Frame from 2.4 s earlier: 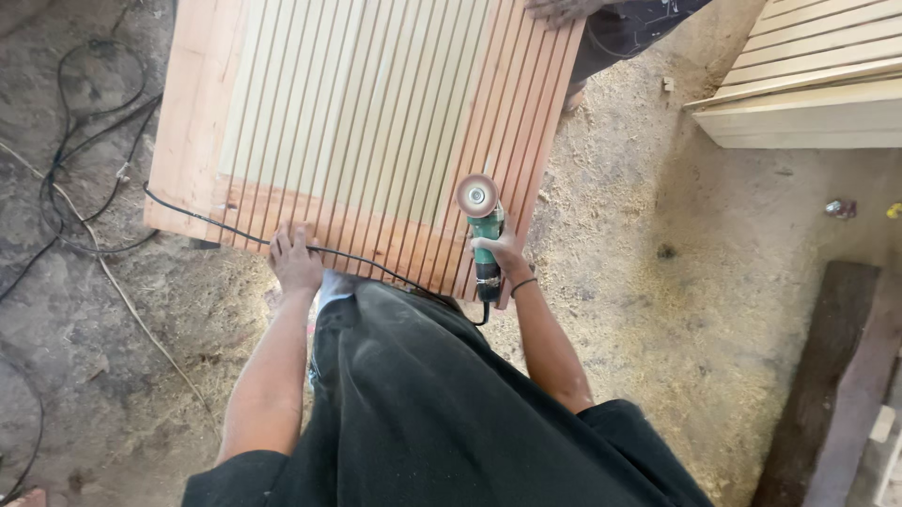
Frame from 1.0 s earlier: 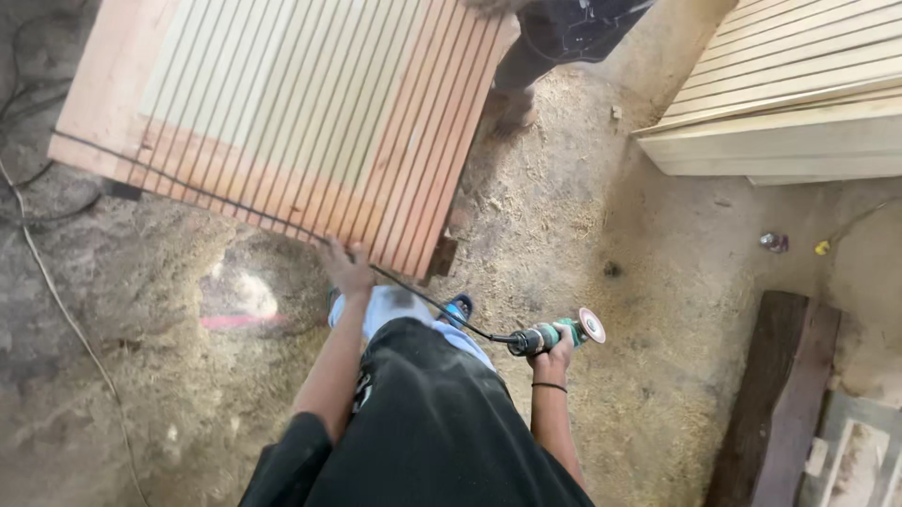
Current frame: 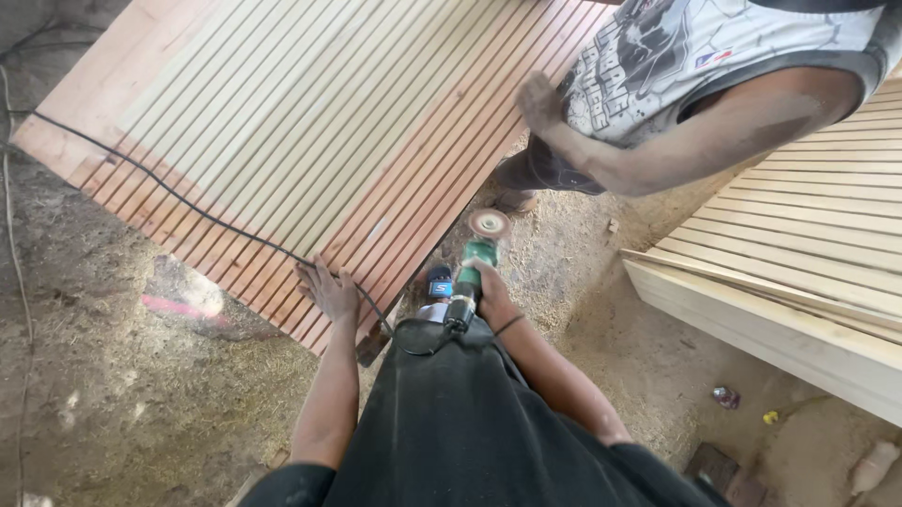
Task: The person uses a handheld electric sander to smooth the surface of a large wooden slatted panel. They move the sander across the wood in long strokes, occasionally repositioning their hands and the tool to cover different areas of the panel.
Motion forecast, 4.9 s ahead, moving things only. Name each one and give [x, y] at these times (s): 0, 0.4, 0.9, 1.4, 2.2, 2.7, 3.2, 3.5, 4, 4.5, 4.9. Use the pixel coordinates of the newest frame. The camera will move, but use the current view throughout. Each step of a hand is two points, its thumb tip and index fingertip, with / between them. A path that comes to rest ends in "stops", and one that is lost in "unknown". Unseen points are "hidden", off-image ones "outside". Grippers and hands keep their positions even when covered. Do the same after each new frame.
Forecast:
green handheld electric sander: [475, 268] [456, 199] [474, 49] outside outside outside [454, 34] [423, 67] [369, 126] [318, 201] [364, 164]
black power cord: [299, 259] [298, 255] [304, 222] [317, 152] [315, 133] [312, 130] [285, 165] [257, 206] [199, 265] [163, 347] [230, 307]
left hand: [345, 271]/[314, 254] [347, 272]/[313, 252] [316, 214]/[306, 218] [319, 146]/[330, 141] [314, 124]/[327, 122] [313, 122]/[325, 120] [282, 156]/[294, 152] [249, 197]/[262, 191] [199, 261]/[212, 260] [164, 347]/[180, 346] [227, 308]/[240, 309]
right hand: [466, 261]/[464, 261] [444, 197]/[447, 190] [464, 40]/[480, 39] outside outside outside [439, 21]/[493, 31] [408, 60]/[464, 67] [355, 121]/[410, 123] [302, 196]/[363, 190] [347, 159]/[378, 152]

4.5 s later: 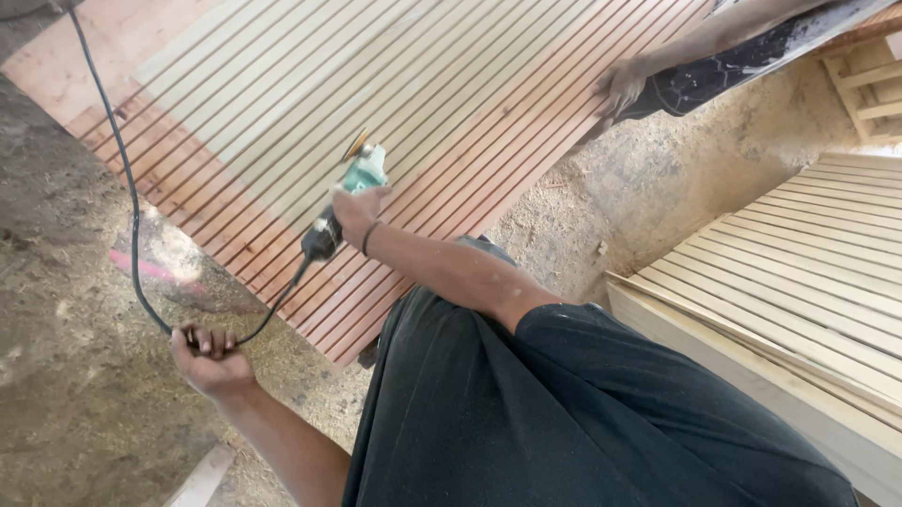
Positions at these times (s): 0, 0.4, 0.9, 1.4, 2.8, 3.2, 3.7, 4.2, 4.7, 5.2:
green handheld electric sander: [350, 193] [404, 163] [515, 94] [530, 30] [515, 19] [444, 8] [304, 92] [251, 136] [257, 128] [334, 66]
black power cord: [172, 332] [246, 295] [348, 192] [415, 155] [366, 150] [307, 163] [376, 96] [349, 134] [345, 129] [381, 81]
left hand: [172, 332]/[190, 333] [242, 296]/[257, 298] [338, 194]/[352, 196] [427, 144]/[423, 134] [409, 156]/[373, 138] [318, 158]/[303, 144] [386, 94]/[397, 88] [364, 136]/[377, 131] [357, 130]/[373, 124] [397, 77]/[408, 76]
right hand: [335, 187]/[395, 188] [389, 156]/[419, 153] [505, 92]/[522, 85] [522, 37]/[526, 24] [500, 29]/[512, 11] [440, 29]/outside [327, 94]/[285, 64] [270, 131]/[231, 119] [276, 122]/[224, 108] [349, 61]/[303, 41]

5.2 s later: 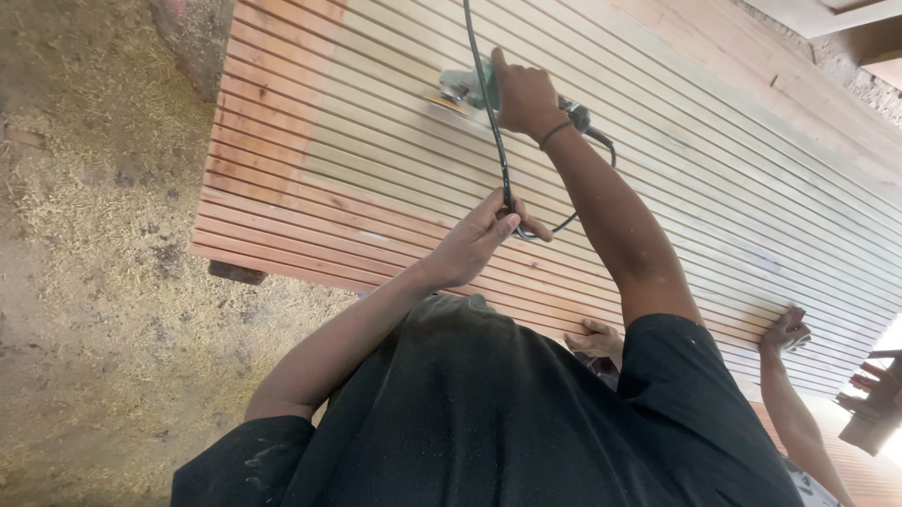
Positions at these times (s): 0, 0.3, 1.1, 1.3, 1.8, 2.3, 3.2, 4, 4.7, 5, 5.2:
green handheld electric sander: [492, 93] [539, 109] [560, 126] [481, 107] [388, 65] [346, 43] [405, 67] [558, 137] [647, 180] [663, 193] [600, 174]
black power cord: [507, 197] [548, 211] [574, 242] [543, 243] [495, 239] [472, 221] [488, 219] [596, 264] [670, 305] [657, 316] [637, 316]
left hand: [518, 214]/[525, 222] [560, 230]/[562, 240] [577, 258]/[582, 273] [546, 261]/[553, 273] [500, 256]/[511, 265] [476, 240]/[486, 251] [490, 236]/[500, 246] [600, 282]/[604, 291] [676, 323]/[676, 321] [665, 333]/[666, 336] [643, 336]/[633, 342]
right hand: [504, 106]/[500, 51] [548, 132]/[545, 80] [559, 148]/[568, 91] [489, 126]/[489, 64] [407, 82]/[393, 19] [365, 68]/[348, 5] [418, 88]/[403, 34] [567, 152]/[562, 106] [653, 195]/[654, 148] [663, 208]/[666, 162] [599, 200]/[615, 142]

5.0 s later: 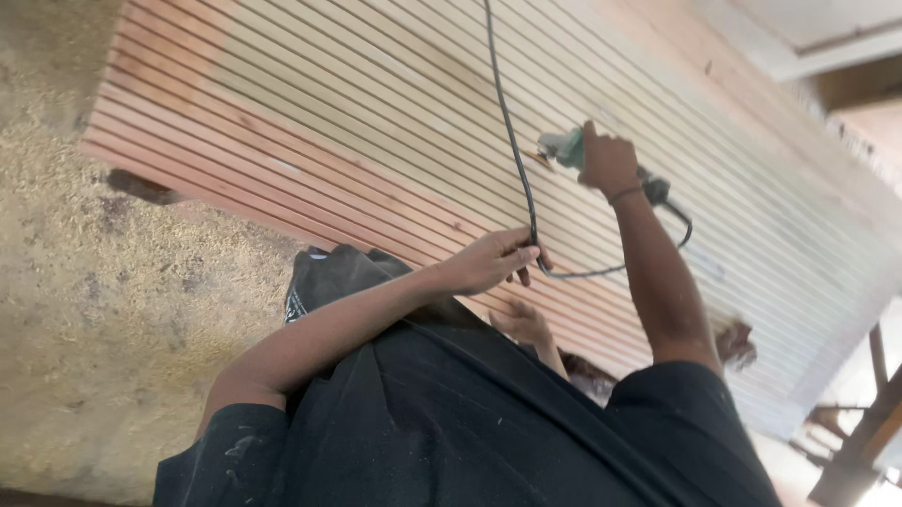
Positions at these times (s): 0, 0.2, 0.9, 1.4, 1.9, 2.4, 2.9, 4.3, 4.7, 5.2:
green handheld electric sander: [586, 154] [520, 123] outside outside [374, 34] [468, 90] [549, 140] outside outside [383, 63]
black power cord: [534, 234] [501, 217] [241, 108] [247, 107] [364, 158] [465, 204] [509, 231] [219, 119] [254, 128] [354, 177]
left hand: [538, 250]/[545, 260] [502, 235]/[500, 251] [235, 134]/[261, 160] [239, 130]/[261, 156] [363, 178]/[372, 200] [467, 216]/[472, 233] [512, 251]/[519, 255] [216, 140]/[234, 166] [252, 151]/[263, 177] [356, 194]/[363, 213]
right hand: [587, 170]/[589, 120] [519, 151]/[535, 90] outside outside [388, 61]/[373, 1] [477, 111]/[472, 65] [553, 157]/[547, 112] [262, 1]/outside [284, 18]/outside [395, 84]/[377, 28]

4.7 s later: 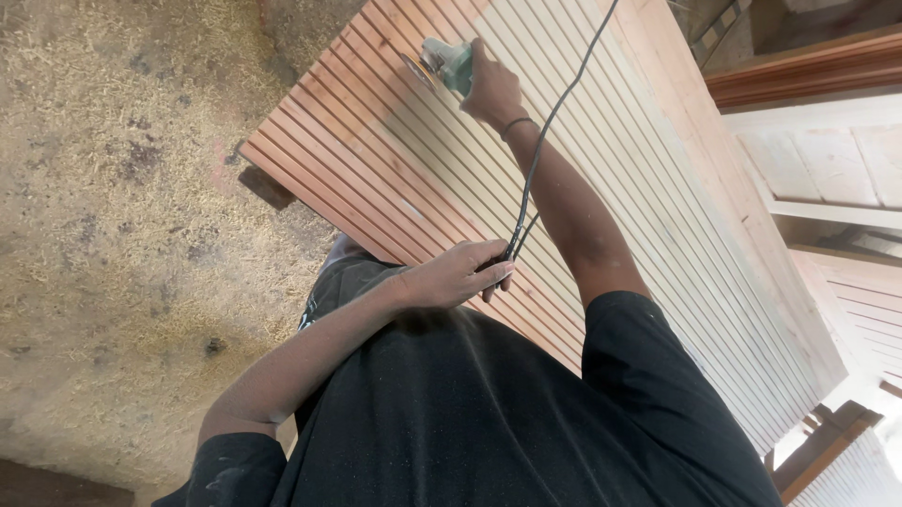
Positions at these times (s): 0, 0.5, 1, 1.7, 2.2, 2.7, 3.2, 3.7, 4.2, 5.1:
green handheld electric sander: [462, 72] [537, 161] [589, 223] [647, 288] [628, 297] [550, 209] [485, 125] [484, 118] [554, 198] [640, 297]
black power cord: [513, 242] [568, 295] [607, 338] [627, 365] [621, 369] [572, 339] [513, 296] [515, 281] [565, 311] [628, 373]
left hand: [513, 264]/[501, 278] [571, 312]/[560, 322] [614, 355]/[602, 358] [628, 381]/[628, 381] [629, 388]/[613, 394] [580, 355]/[565, 361] [520, 311]/[511, 324] [524, 297]/[515, 309] [572, 330]/[562, 335] [629, 404]/[634, 387]
right hand: [469, 99]/[473, 45] [539, 180]/[545, 134] [589, 243]/[597, 200] [645, 302]/[650, 266] [620, 312]/[638, 275] [541, 233]/[560, 190] [486, 151]/[495, 103] [488, 145]/[496, 94] [559, 215]/[564, 177] [639, 310]/[644, 277]

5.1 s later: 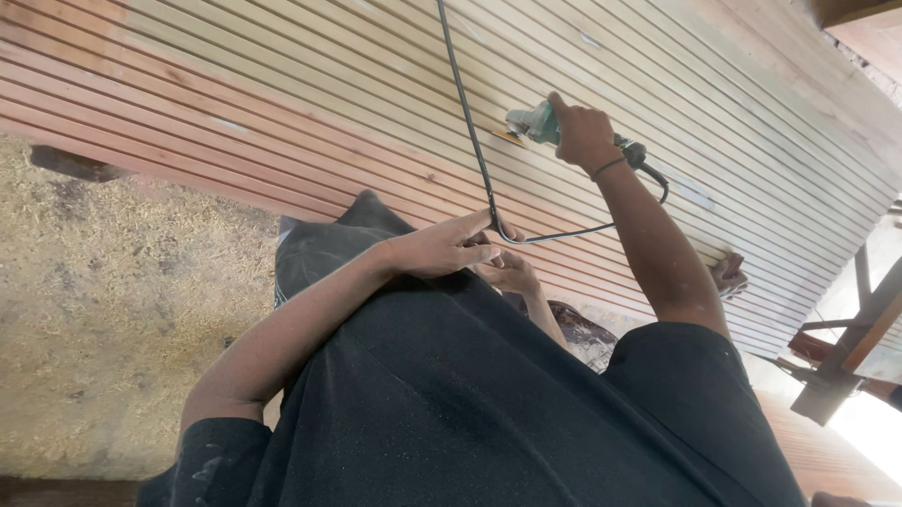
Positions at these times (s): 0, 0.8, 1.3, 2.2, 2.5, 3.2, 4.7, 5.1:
green handheld electric sander: [558, 128] [539, 199] [489, 269] [519, 261] [587, 261] [613, 247] stops
black power cord: [495, 215] [396, 184] [226, 104] [332, 147] [413, 164] [439, 162] [444, 156] [444, 154]
left hand: [500, 253]/[515, 231] [416, 186]/[421, 220] [240, 108]/[226, 148] [341, 168]/[351, 144] [420, 182]/[426, 151] [444, 187]/[433, 151] [438, 199]/[428, 146] [434, 198]/[426, 145]
right hand: [564, 145]/[553, 99] [524, 201]/[544, 189] [482, 260]/[482, 258] [510, 260]/[514, 252] [587, 255]/[591, 247] [610, 243]/[610, 237] [606, 238]/[622, 238] [605, 238]/[620, 238]

